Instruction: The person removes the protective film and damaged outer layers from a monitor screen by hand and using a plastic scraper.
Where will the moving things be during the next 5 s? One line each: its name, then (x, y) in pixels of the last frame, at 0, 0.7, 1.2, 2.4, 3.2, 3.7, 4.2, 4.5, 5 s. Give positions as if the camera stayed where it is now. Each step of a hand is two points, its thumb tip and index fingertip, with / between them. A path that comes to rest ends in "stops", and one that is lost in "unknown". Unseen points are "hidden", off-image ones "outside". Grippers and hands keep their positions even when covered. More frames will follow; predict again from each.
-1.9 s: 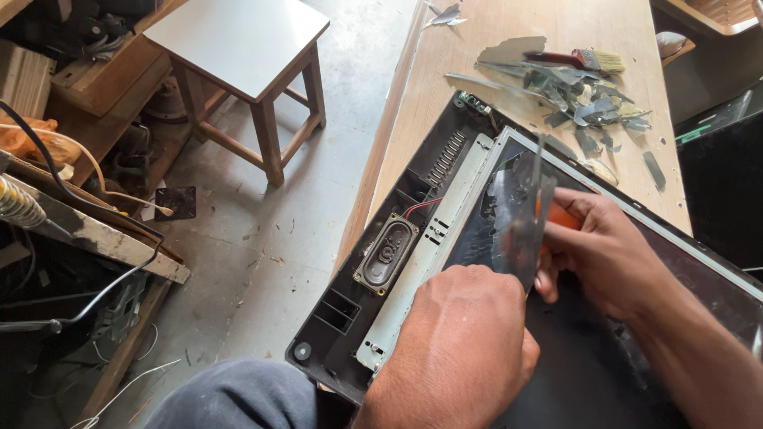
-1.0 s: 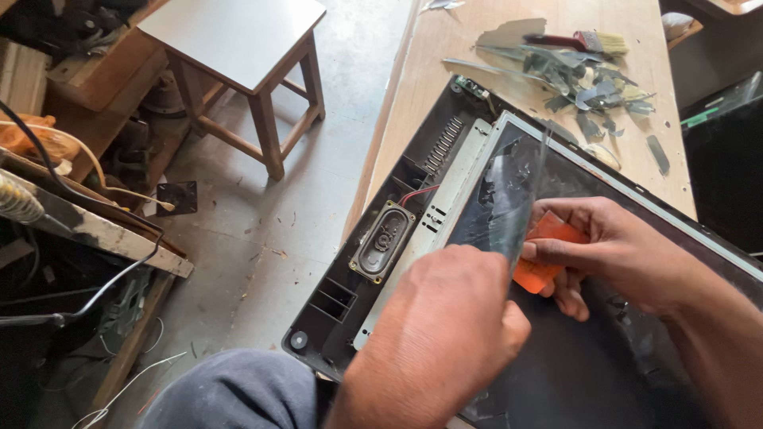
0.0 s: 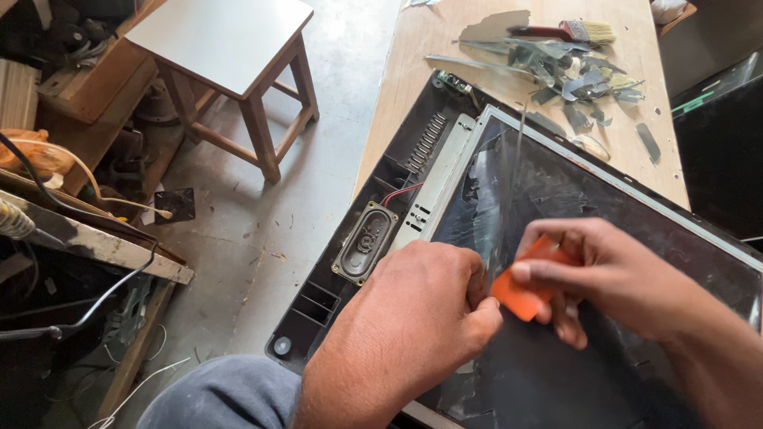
orange plastic scraper: (529, 279) (525, 261) (526, 246) (531, 191) (519, 282) (526, 217) (537, 227) (533, 254) (524, 235)
forked translucent grey film strip: (505, 209) (494, 191) (495, 191) (501, 203) (489, 194) (464, 202) (440, 210) (438, 212) (429, 206)
left hand: (492, 303)/(471, 307) (494, 303)/(468, 306) (492, 302)/(464, 303) (496, 307)/(471, 310) (486, 297)/(454, 301) (476, 310)/(435, 306) (447, 321)/(406, 308) stops
right hand: (519, 261)/(521, 270) (516, 244)/(516, 257) (515, 233)/(517, 245) (526, 190)/(524, 201) (501, 262)/(511, 278) (525, 201)/(525, 217) (535, 222)/(530, 238) (543, 240)/(537, 251) (527, 227)/(524, 241)

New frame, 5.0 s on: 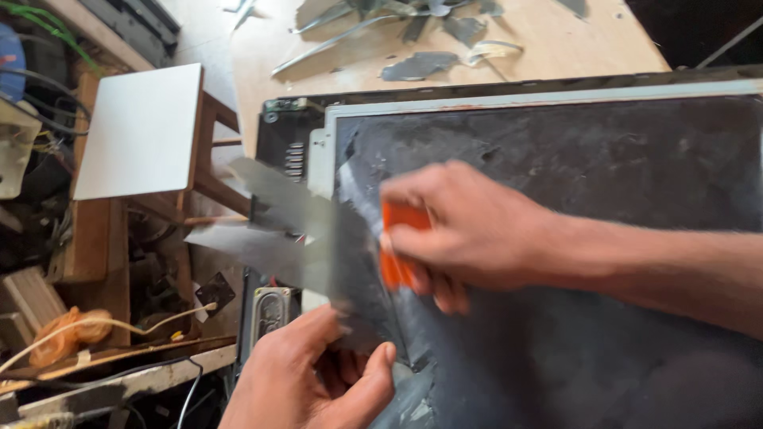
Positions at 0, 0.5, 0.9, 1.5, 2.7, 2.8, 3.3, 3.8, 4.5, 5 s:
orange plastic scraper: (403, 244) (417, 318) (403, 230) (391, 243) (395, 204) stops
forked translucent grey film strip: (322, 250) (324, 252) (327, 247) (341, 300) (305, 220) (309, 219) (363, 242) stops
left hand: (386, 362)/(356, 367) (384, 362)/(367, 361) (390, 351)/(354, 363) (392, 414)/(369, 413) (353, 343)/(334, 339) (350, 338)/(334, 338) (304, 375)/(275, 339) (254, 355)/(244, 327) (90, 419)/(126, 361) (173, 292)/(185, 265)
right hand: (389, 245)/(402, 256) (411, 319)/(426, 332) (392, 225)/(405, 237) (396, 219)/(401, 218) (477, 159)/(478, 118) (473, 160)/(474, 121) (473, 37)/outside (478, 39)/outside (494, 117)/(500, 76) (499, 135)/(506, 88)

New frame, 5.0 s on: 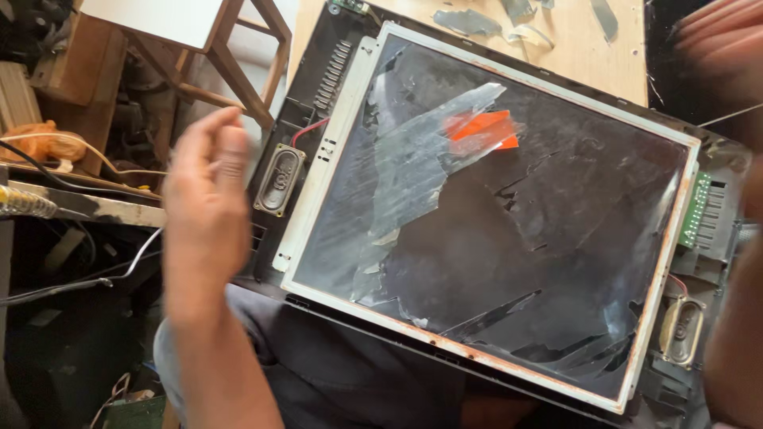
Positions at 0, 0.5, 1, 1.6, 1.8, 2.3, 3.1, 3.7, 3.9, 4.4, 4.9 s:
orange plastic scraper: (482, 132) (450, 145) (376, 222) (376, 204) (370, 200) (374, 231) (377, 218) (370, 225) (370, 225) (370, 223) hidden
forked translucent grey film strip: (423, 155) (399, 150) (379, 150) (393, 139) (391, 141) (408, 140) (408, 143) (410, 139) stops
left hand: (227, 128)/(232, 114) (390, 216)/(345, 202) (372, 226)/(354, 228) (373, 236)/(359, 243) (370, 232)/(355, 245) (370, 235)/(357, 233) (371, 232)/(361, 236) (371, 229)/(360, 232) (372, 229)/(361, 234) stops
right hand: (565, 110)/(587, 72) (473, 175)/(476, 128) (446, 227)/(399, 225) (415, 247)/(412, 210) (415, 236)/(413, 196) (424, 258)/(403, 225) (425, 237)/(412, 201) (429, 264)/(416, 206) (426, 238)/(422, 190) (425, 261)/(414, 204) (420, 202)/(421, 159)

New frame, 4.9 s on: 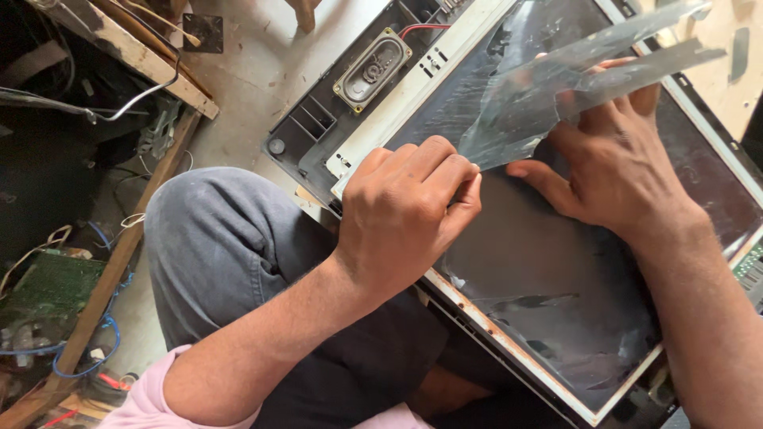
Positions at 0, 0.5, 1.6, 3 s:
orange plastic scraper: hidden hidden (533, 148) (577, 96)
forked translucent grey film strip: (554, 89) (563, 76) (554, 97) (541, 119)
left hand: (473, 177)/(460, 182) (477, 176)/(460, 182) (470, 172)/(458, 177) (485, 194)/(464, 153)
right hand: (513, 172)/(531, 126) (503, 193)/(521, 145) (493, 216)/(510, 152) (566, 130)/(570, 92)

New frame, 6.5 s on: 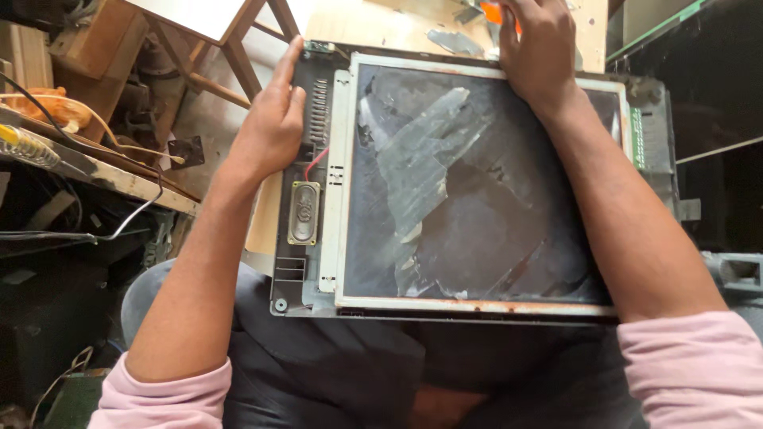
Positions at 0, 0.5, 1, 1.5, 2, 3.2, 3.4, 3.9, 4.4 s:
orange plastic scraper: (495, 12) (519, 80) (544, 111) (451, 168) (409, 158) (414, 164) (405, 160) (416, 131) (449, 222)
forked translucent grey film strip: (423, 155) (423, 155) (437, 155) (419, 167) (457, 141) (460, 142) (463, 143) (463, 140) (454, 144)
opened LCD monitor: (477, 188) (495, 203) (501, 189) stops
left hand: (298, 89)/(296, 37) (451, 217)/(392, 184) (436, 237)/(405, 237) (414, 238)/(392, 248) (411, 237)/(390, 249) (409, 239)/(389, 253) (410, 244)/(391, 254) (409, 240)/(388, 254) (406, 240)/(385, 249)
right hand: (516, 20)/(505, 13) (548, 75)/(556, 84) (561, 99)/(577, 95) (453, 154)/(465, 135) (414, 152)/(416, 149) (418, 153)/(421, 148) (406, 149)/(411, 145) (423, 123)/(433, 118) (446, 219)/(443, 203)

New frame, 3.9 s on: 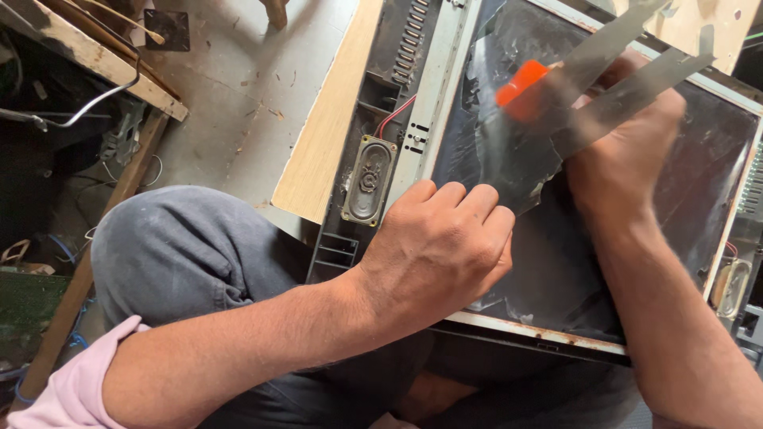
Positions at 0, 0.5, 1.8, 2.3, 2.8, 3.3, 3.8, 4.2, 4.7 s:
orange plastic scraper: (531, 91) (544, 217) (519, 154) (577, 125) (586, 114) (647, 92) (535, 180) (502, 173) (505, 140)
forked translucent grey film strip: (560, 113) (548, 115) (551, 122) (531, 122) (504, 121) (504, 119) (533, 119) (546, 119) (546, 112)
left hand: (499, 233)/(472, 247) (496, 233)/(471, 240) (498, 227)/(474, 250) (514, 234)/(484, 254) (506, 244)/(476, 260) (508, 243)/(477, 256) (504, 230)/(475, 241) (494, 226)/(469, 246) (485, 223)/(463, 244)
right hand: (548, 82)/(559, 78) (535, 211)/(545, 193) (512, 139)/(508, 159) (587, 109)/(577, 113) (607, 122)/(592, 115) (617, 104)/(655, 67) (547, 157)/(545, 168) (532, 174)/(526, 191) (522, 128)/(506, 142)

